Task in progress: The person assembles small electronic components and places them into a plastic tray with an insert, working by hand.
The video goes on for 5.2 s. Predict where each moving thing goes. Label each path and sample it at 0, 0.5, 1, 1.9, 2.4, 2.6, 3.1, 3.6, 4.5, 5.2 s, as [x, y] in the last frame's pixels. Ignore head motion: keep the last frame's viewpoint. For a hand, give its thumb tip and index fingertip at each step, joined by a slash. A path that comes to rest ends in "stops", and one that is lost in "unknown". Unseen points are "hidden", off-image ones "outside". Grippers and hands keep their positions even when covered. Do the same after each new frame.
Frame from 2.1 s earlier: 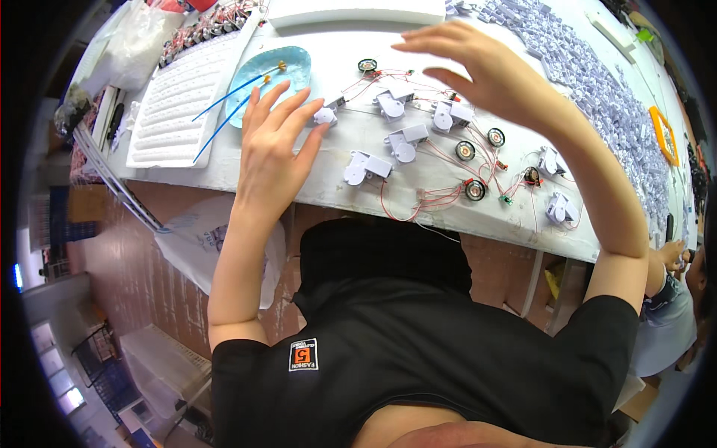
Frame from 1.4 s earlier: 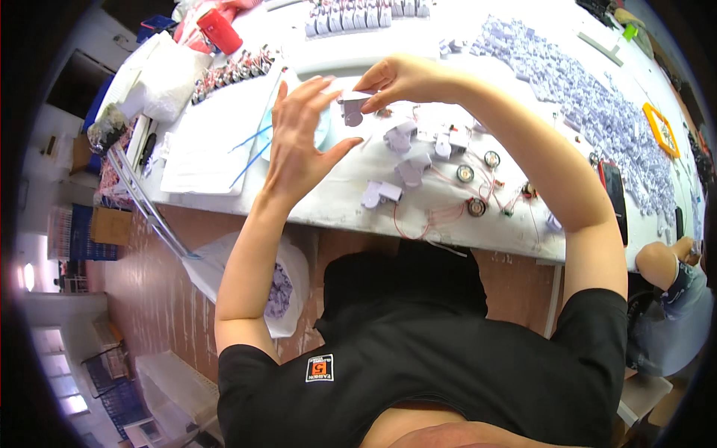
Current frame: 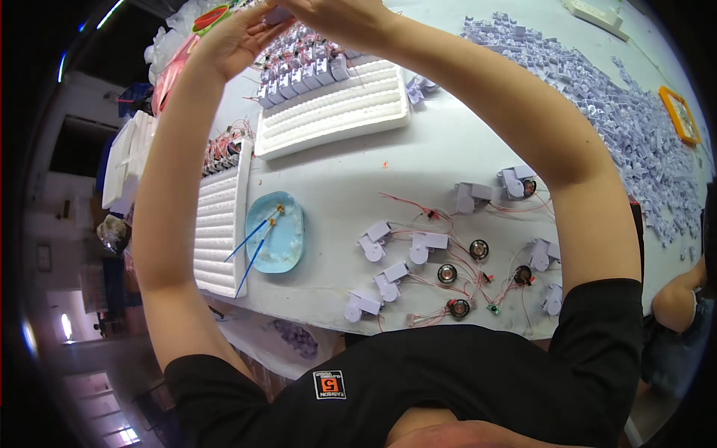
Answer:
white plastic module with wires and speaker: [277, 13] hidden hidden [299, 29] [293, 36] [292, 39] [293, 48] [292, 47] [325, 22] [334, 45]
left hand: [263, 1]/[274, 1] outside outside [282, 17]/[285, 11] [275, 26]/[277, 21] [274, 30]/[276, 23] [270, 39]/[271, 35] [272, 40]/[274, 35] [325, 23]/[313, 13] [343, 49]/[329, 30]
right hand: [296, 8]/outside [341, 66]/[348, 36] [356, 56]/[360, 47] [360, 61]/[359, 51] [355, 62]/[350, 53] [353, 65]/[349, 61] [356, 64]/[354, 60] [353, 65]/[355, 59] [360, 50]/[339, 35] [381, 65]/[380, 64]

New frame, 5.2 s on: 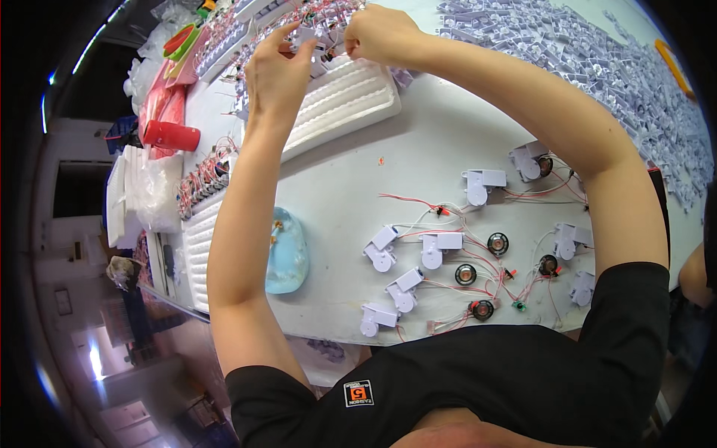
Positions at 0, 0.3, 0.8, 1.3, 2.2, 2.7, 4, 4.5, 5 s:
white plastic module with wires and speaker: [304, 40] [300, 39] [321, 45] [306, 23] [303, 50] [236, 82] hidden [331, 53] [331, 53]
white plastic module with wires and speaker: [381, 248] [381, 248] [381, 248] [381, 248] [381, 248] [381, 248] [376, 232] [320, 141] [234, 26]
left hand: [314, 42]/[295, 25] [308, 46]/[293, 30] [333, 51]/[320, 38] [308, 10]/[296, 1] [313, 46]/[302, 39] [240, 83]/[227, 82] [382, 249]/[370, 207] [307, 154]/[298, 124] [244, 52]/[241, 29]
right hand: [360, 52]/[359, 50] [325, 11]/[327, 13] [300, 13]/[299, 11] [312, 34]/[298, 28] outside [353, 49]/[343, 51] [394, 230]/[386, 203] [346, 148]/[334, 109] [256, 22]/[255, 5]

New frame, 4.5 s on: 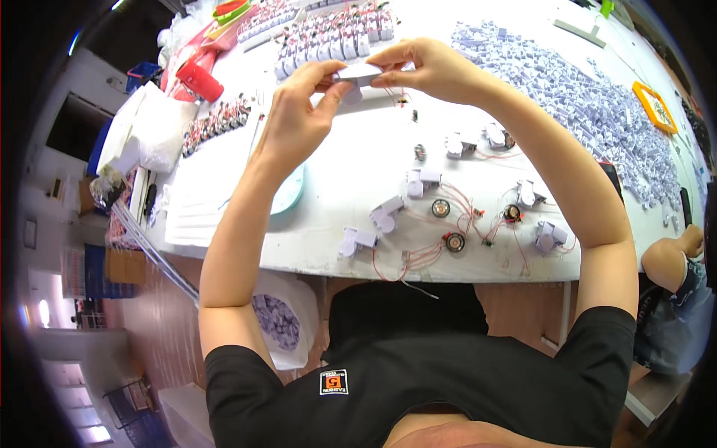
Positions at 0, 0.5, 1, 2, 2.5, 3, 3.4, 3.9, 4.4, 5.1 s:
white plastic module with wires and speaker: [357, 77] outside [347, 4] [368, 18] outside [344, 9] [372, 34] outside stops
left hand: [343, 87]/[342, 68] [328, 11]/outside outside [359, 16]/[362, 10] [341, 1]/outside outside [370, 35]/[370, 26] outside outside outside
right hand: [372, 88]/[368, 69] outside outside [395, 33]/[395, 26] [375, 3]/[371, 3] outside [383, 0]/outside [376, 7]/outside [363, 21]/[365, 10] [372, 44]/[371, 46]

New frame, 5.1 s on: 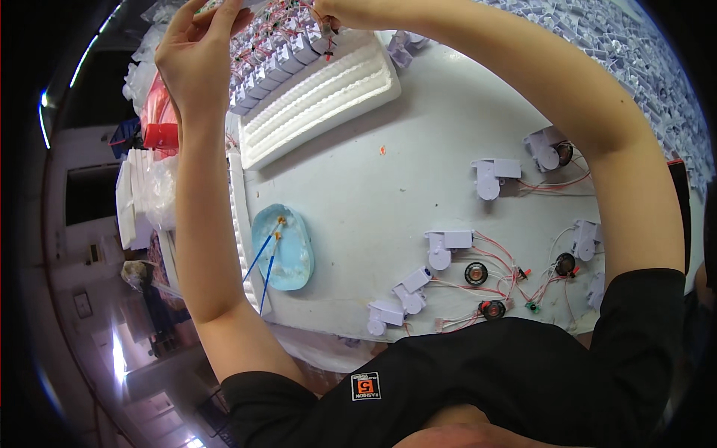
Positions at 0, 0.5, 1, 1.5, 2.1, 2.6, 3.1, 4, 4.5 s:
white plastic module with wires and speaker: [247, 3] [262, 9] [267, 10] [265, 14] [259, 12] outside [304, 5] [324, 18] [342, 13]
left hand: outside [233, 15]/outside [238, 15]/outside [245, 11]/outside [241, 13]/[228, 1] outside [284, 1]/outside [318, 27]/[311, 27] [331, 24]/[326, 24]
right hand: [332, 27]/[333, 28] [318, 20]/[322, 23] [315, 17]/[320, 20] [321, 15]/[322, 18] [335, 13]/[323, 4] [319, 49]/[345, 40] outside outside outside

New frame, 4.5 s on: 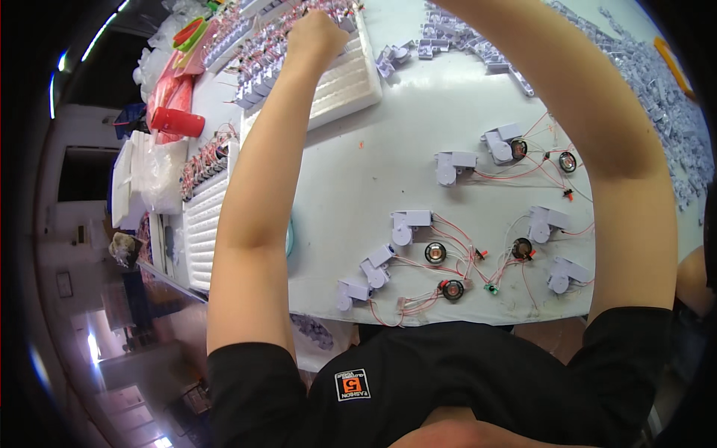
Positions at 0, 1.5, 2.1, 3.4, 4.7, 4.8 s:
white plastic module with wires and speaker: [345, 27] [333, 43] stops
white plastic module with wires and speaker: [454, 166] [454, 166] [444, 153] [236, 22] outside outside
left hand: [335, 36]/[330, 36] [290, 290]/[276, 270] [333, 263]/[326, 238] [218, 48]/[225, 26] outside outside
right hand: outside [385, 64]/[357, 40] [464, 154]/[431, 130] [244, 27]/[248, 16] outside outside

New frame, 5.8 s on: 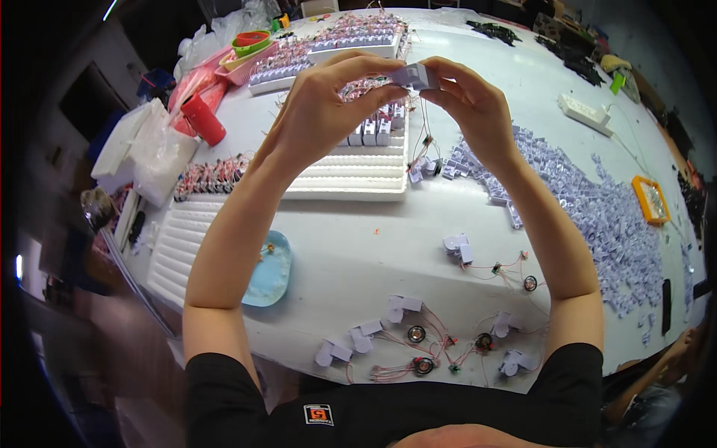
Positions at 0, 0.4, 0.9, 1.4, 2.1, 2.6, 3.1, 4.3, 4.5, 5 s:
white plastic module with wires and speaker: [412, 77] [398, 75] [389, 51] hidden hidden hidden hidden hidden [398, 107] [396, 120]
left hand: [393, 95]/[400, 63] [386, 90]/[387, 66] [365, 28]/[373, 38] [388, 28]/[388, 26] [395, 47]/[394, 43] [391, 61]/[388, 56] [383, 69]/[380, 64] [370, 92]/[369, 88] [392, 97]/[391, 89] [403, 129]/[400, 112]
right hand: [422, 94]/[415, 64] [411, 90]/[406, 63] [390, 64]/[390, 44] [417, 125]/[432, 99] [391, 132]/[397, 122] [392, 135]/[396, 123] [397, 132]/[399, 124] [403, 133]/[409, 130] [407, 135]/[411, 127] [404, 107]/[408, 108]

